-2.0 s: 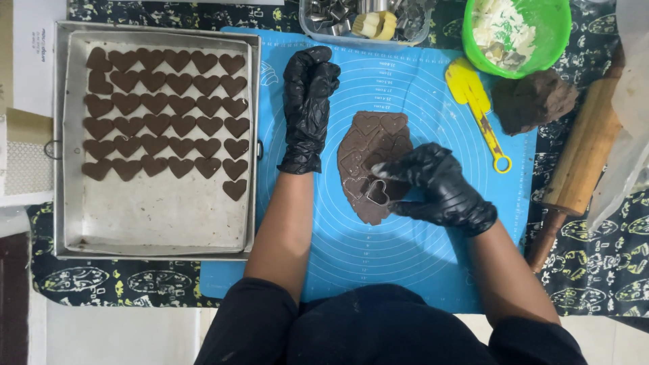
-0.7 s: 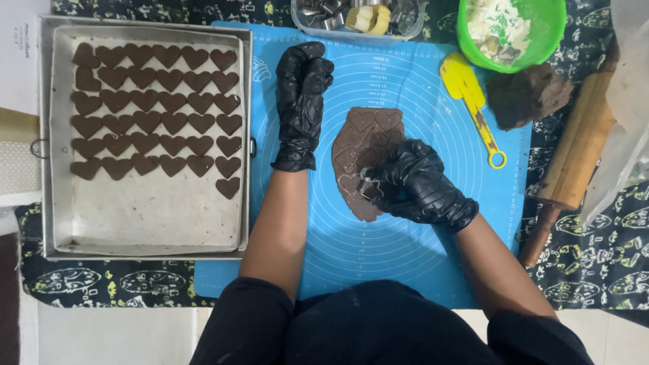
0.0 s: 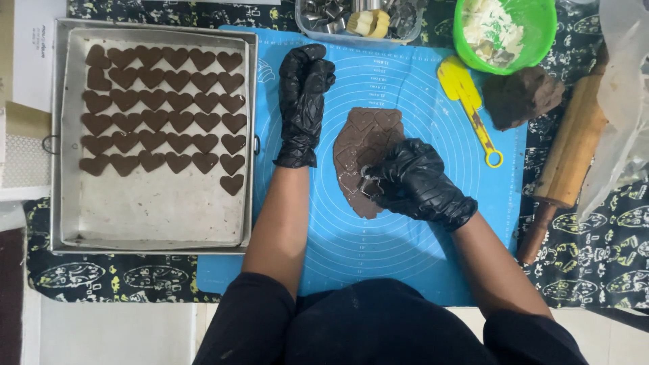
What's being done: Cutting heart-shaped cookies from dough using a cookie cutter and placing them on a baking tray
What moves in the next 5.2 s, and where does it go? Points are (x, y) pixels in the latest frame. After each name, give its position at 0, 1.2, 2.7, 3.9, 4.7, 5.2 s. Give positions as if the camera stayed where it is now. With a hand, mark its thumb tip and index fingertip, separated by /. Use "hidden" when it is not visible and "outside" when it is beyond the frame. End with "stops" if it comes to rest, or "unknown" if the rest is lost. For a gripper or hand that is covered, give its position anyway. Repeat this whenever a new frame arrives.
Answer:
small metal heart-shaped cookie cutter: (371, 187) (408, 172) (393, 181) stops
right hand: (371, 192)/(366, 172) (413, 202)/(403, 169) (398, 200)/(388, 167) (418, 169)/(423, 166) (386, 177)/(401, 172) (390, 187)/(388, 181)

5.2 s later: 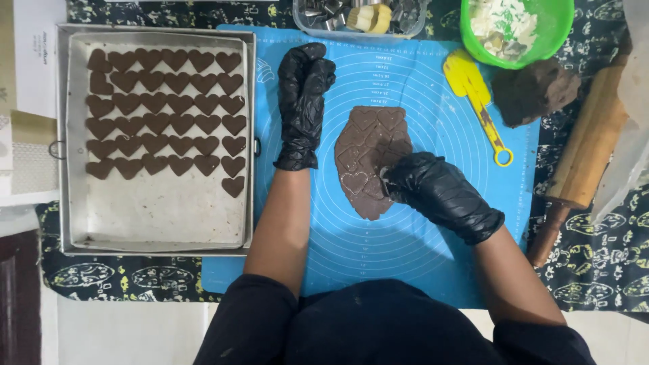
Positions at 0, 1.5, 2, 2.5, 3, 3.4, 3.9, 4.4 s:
small metal heart-shaped cookie cutter: (390, 182) (390, 181) (394, 179) (393, 185) (393, 199) (369, 211) stops
right hand: (392, 188)/(390, 183) (385, 184)/(401, 154) (400, 166)/(410, 154) (390, 192)/(394, 177) (384, 199)/(394, 201) (356, 212)/(363, 208) (370, 229)/(359, 196) (367, 229)/(356, 189)

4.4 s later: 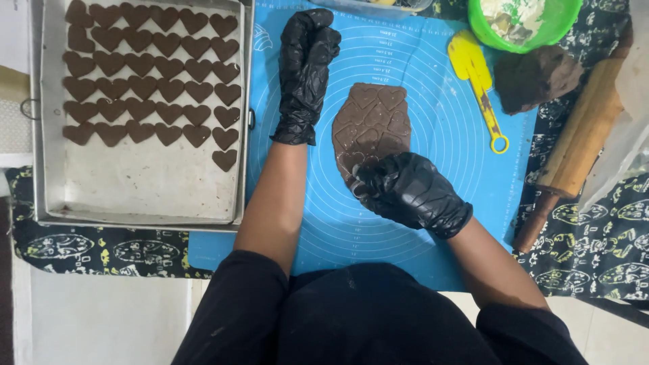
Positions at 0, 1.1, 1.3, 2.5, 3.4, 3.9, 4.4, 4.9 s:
small metal heart-shaped cookie cutter: (363, 188) (365, 187) (365, 188) (368, 190) (367, 190) (368, 188) (368, 190) (386, 176)
right hand: (363, 209)/(354, 168) (368, 204)/(359, 164) (366, 200)/(357, 167) (377, 191)/(365, 174) (361, 190)/(355, 193) (363, 195)/(357, 183) (373, 194)/(367, 180) (392, 182)/(394, 180)

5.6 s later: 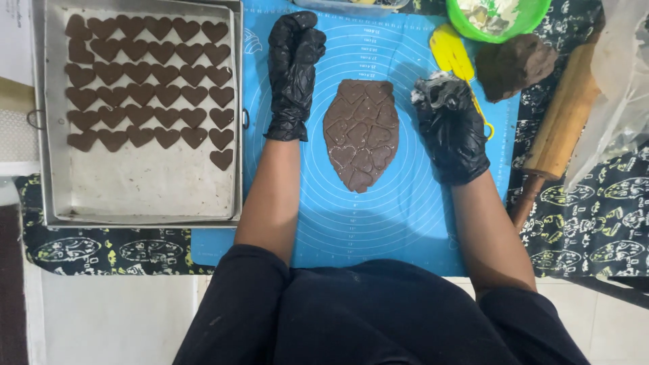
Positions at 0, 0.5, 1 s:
right hand: (447, 97)/(444, 98) (434, 102)/(436, 99) (508, 17)/(511, 22)

